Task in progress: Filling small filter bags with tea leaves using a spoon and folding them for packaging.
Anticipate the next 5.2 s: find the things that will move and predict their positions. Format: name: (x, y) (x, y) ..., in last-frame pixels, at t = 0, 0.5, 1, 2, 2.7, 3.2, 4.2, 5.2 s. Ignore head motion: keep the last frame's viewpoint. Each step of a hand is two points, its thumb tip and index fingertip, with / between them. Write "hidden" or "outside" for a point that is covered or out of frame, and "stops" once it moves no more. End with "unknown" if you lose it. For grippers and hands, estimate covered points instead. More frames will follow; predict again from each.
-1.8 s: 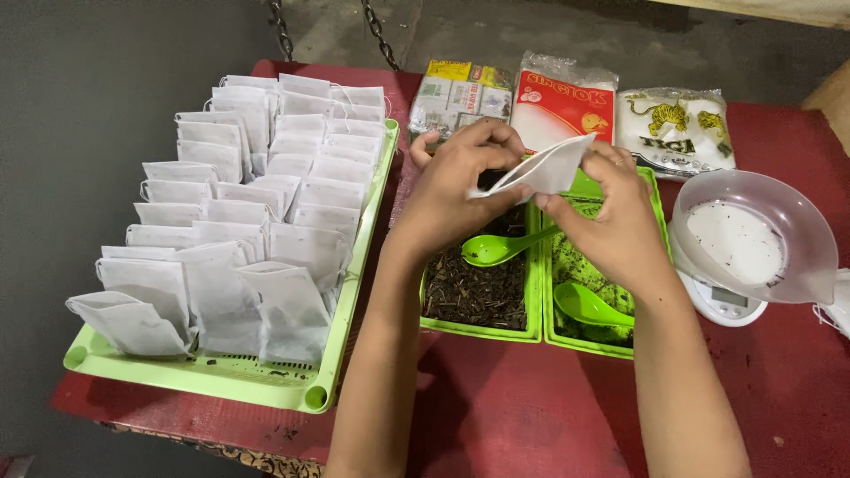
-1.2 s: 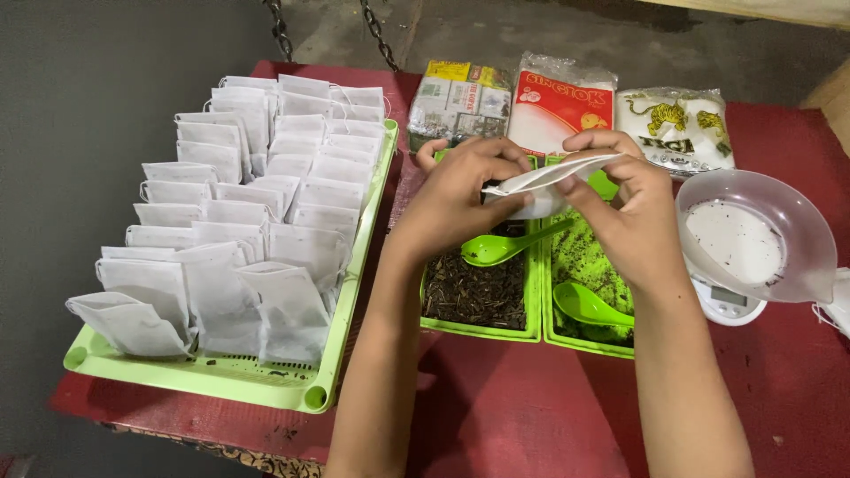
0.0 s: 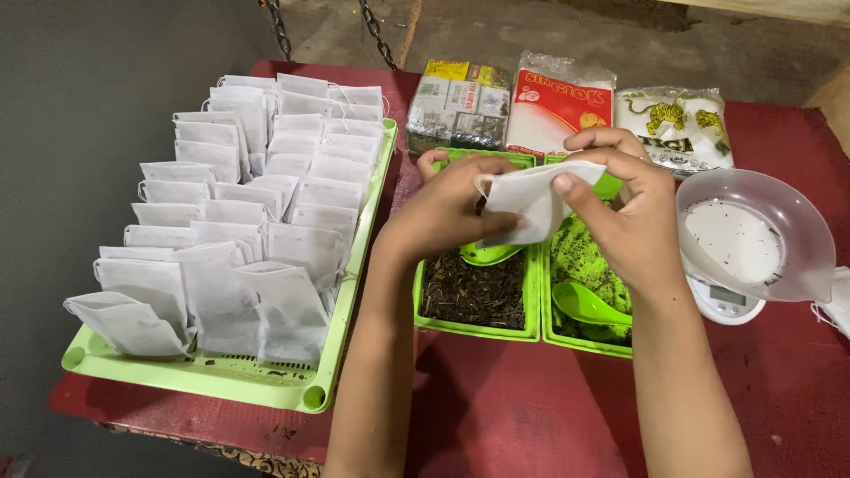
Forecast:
white filter bag: (534, 200) (542, 197) (535, 201) (522, 190) (520, 205) (538, 187) (480, 188) (472, 183)
left hand: (514, 227)/(520, 183) (530, 176)/(526, 166) (528, 179)/(521, 175) (511, 165)/(513, 161) (523, 177)/(519, 182) (553, 233)/(550, 150) (442, 224)/(447, 206) (431, 220)/(430, 215)
right hand: (559, 175)/(557, 163) (549, 183)/(565, 174) (550, 184)/(546, 166) (543, 188)/(540, 155) (547, 184)/(546, 170) (554, 189)/(562, 171) (549, 232)/(569, 229) (529, 236)/(533, 225)

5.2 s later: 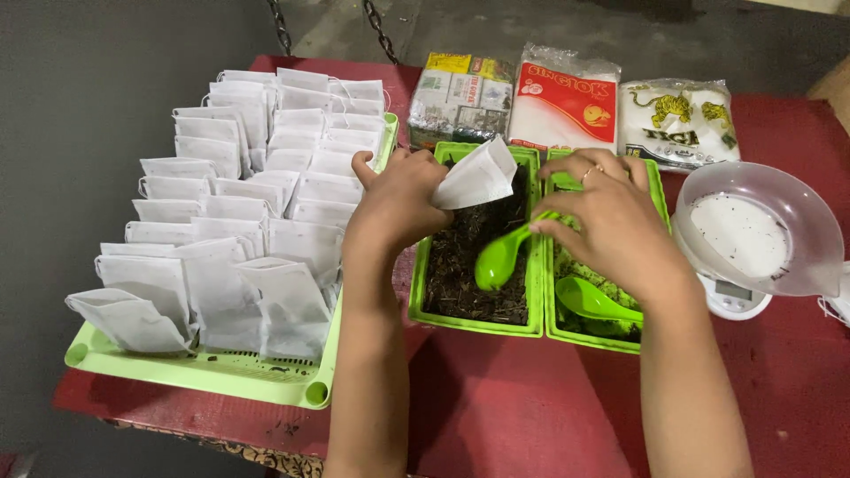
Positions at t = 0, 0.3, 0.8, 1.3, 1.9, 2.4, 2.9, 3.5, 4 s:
white filter bag: (474, 178) (477, 181) (479, 181) (462, 186) (458, 196) (484, 200) (477, 196) (475, 188) (474, 166)
green plastic spoon: (513, 244) (513, 193) (514, 237) (531, 215) (554, 181) (556, 167) (557, 163) (552, 151) (547, 202)
left hand: (433, 215)/(432, 210) (442, 219)/(444, 200) (442, 220)/(446, 202) (420, 223)/(424, 223) (409, 222)/(417, 220) (447, 230)/(449, 232) (439, 224)/(440, 227) (459, 223)/(449, 226) (456, 199)/(450, 193)
right hand: (532, 232)/(536, 221) (554, 196)/(552, 188) (535, 233)/(535, 232) (564, 194)/(570, 199) (622, 162)/(624, 172) (604, 152)/(605, 162) (617, 147)/(613, 158) (599, 149)/(602, 151) (579, 182)/(584, 181)

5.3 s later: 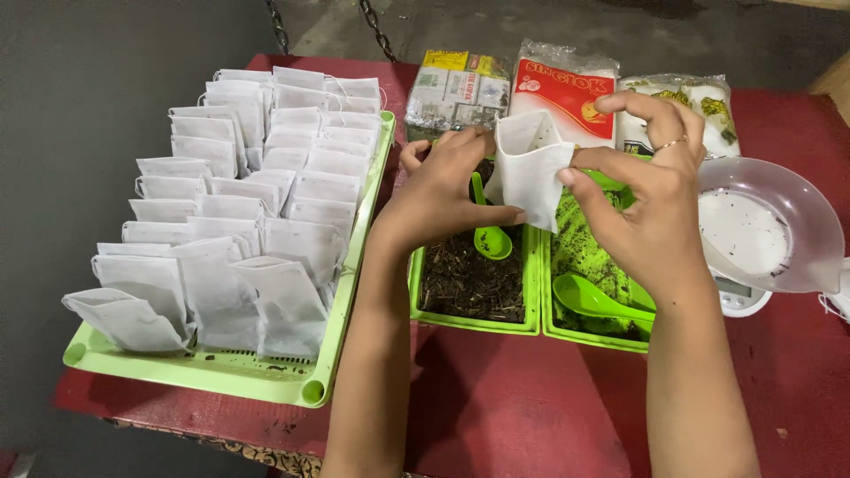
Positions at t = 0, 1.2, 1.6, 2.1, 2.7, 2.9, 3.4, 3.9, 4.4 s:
white filter bag: (533, 169) (544, 148) (537, 138) (552, 154) (537, 161) (546, 153) (543, 138) (552, 165) (545, 179)
left hand: (523, 218)/(518, 148) (516, 210)/(494, 197) (519, 196)/(513, 187) (512, 200)/(499, 194) (521, 208)/(516, 184) (528, 204)/(513, 194) (515, 173)/(511, 183) (525, 189)/(521, 167) (507, 182)/(501, 174)
right hand: (565, 166)/(569, 167) (536, 193)/(541, 180) (536, 189)/(546, 179) (541, 180)/(551, 169) (532, 194)/(547, 186) (532, 190)/(543, 157) (537, 187)/(533, 157) (547, 167)/(544, 161) (535, 201)/(531, 165)

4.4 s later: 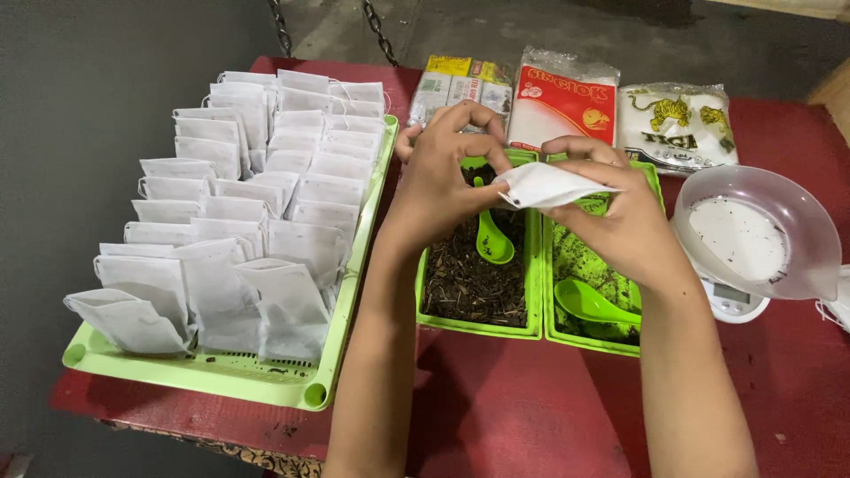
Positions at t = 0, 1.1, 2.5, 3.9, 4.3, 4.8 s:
white filter bag: (551, 186) (565, 159) (557, 158) (530, 195) (538, 187) (532, 198)
left hand: (513, 188)/(508, 181) (544, 211)/(513, 170) (533, 195)/(522, 185) (522, 166)/(524, 158) (530, 184)/(506, 166) (518, 172)/(515, 168)
right hand: (541, 208)/(538, 172) (557, 181)/(555, 168) (551, 188)/(546, 181) (559, 192)/(542, 159) (551, 184)/(560, 166) (548, 189)/(568, 176)

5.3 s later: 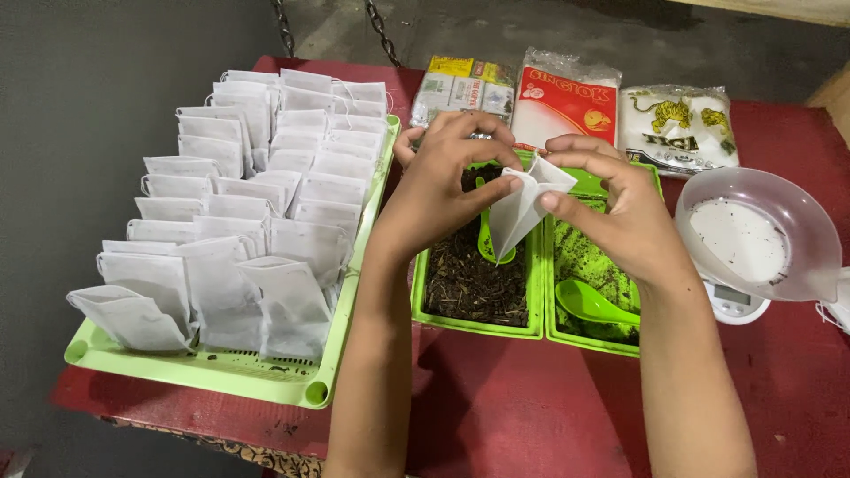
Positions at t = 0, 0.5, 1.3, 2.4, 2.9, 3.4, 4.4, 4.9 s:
white filter bag: (525, 202) (522, 201) (484, 191) (453, 189) (456, 188) (459, 190) (468, 187) (472, 190)
green plastic spoon: (489, 235) (489, 235) (489, 235) (493, 238) (505, 245) (503, 196) (509, 220) (513, 225)
left hand: (522, 183)/(520, 177) (518, 187)/(506, 165) (457, 229)/(451, 208) (425, 227)/(422, 222) (424, 226)/(428, 220) (421, 223)/(424, 225) (433, 220)/(439, 208) (439, 220)/(440, 208)
right hand: (543, 199)/(541, 164) (552, 187)/(552, 172) (523, 197)/(517, 170) (492, 198)/(495, 176) (515, 218)/(517, 211) (519, 198)/(521, 187) (539, 207)/(536, 206) (554, 200)/(551, 200)

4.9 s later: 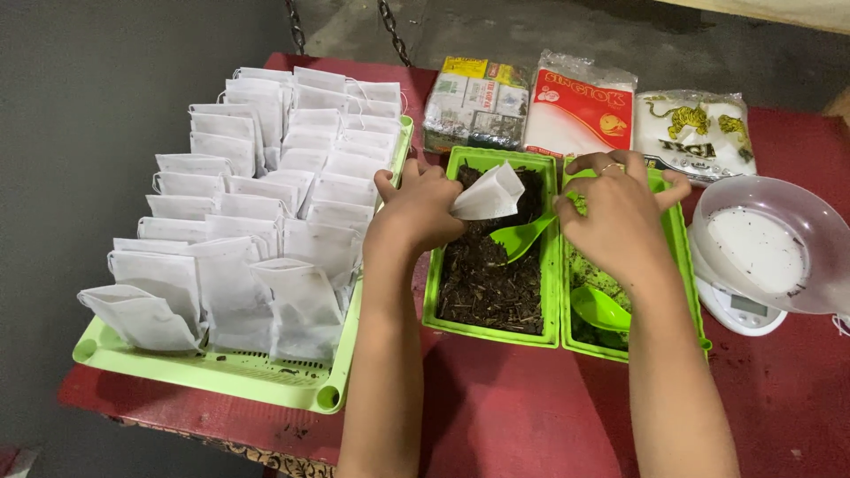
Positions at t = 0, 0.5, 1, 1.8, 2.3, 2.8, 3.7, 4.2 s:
white filter bag: (487, 194) (482, 169) (512, 181) (493, 142) (499, 135) (539, 184) (558, 164) (579, 137)
green plastic spoon: (530, 231) (592, 189) (616, 164) (639, 113) (526, 251) stops
left hand: (454, 224)/(454, 211) (457, 192)/(455, 177) (465, 214)/(483, 186) (496, 177)/(479, 163) (495, 173)/(484, 154) (541, 234)/(538, 168) (546, 215)/(539, 182) (539, 207)/(528, 200)
right hand: (572, 206)/(569, 206) (670, 159)/(667, 166) (682, 150)/(682, 154) (724, 128)/(716, 128) (562, 209)/(577, 186) (581, 174)/(581, 167) (604, 159)/(601, 159) (576, 178)/(580, 160)

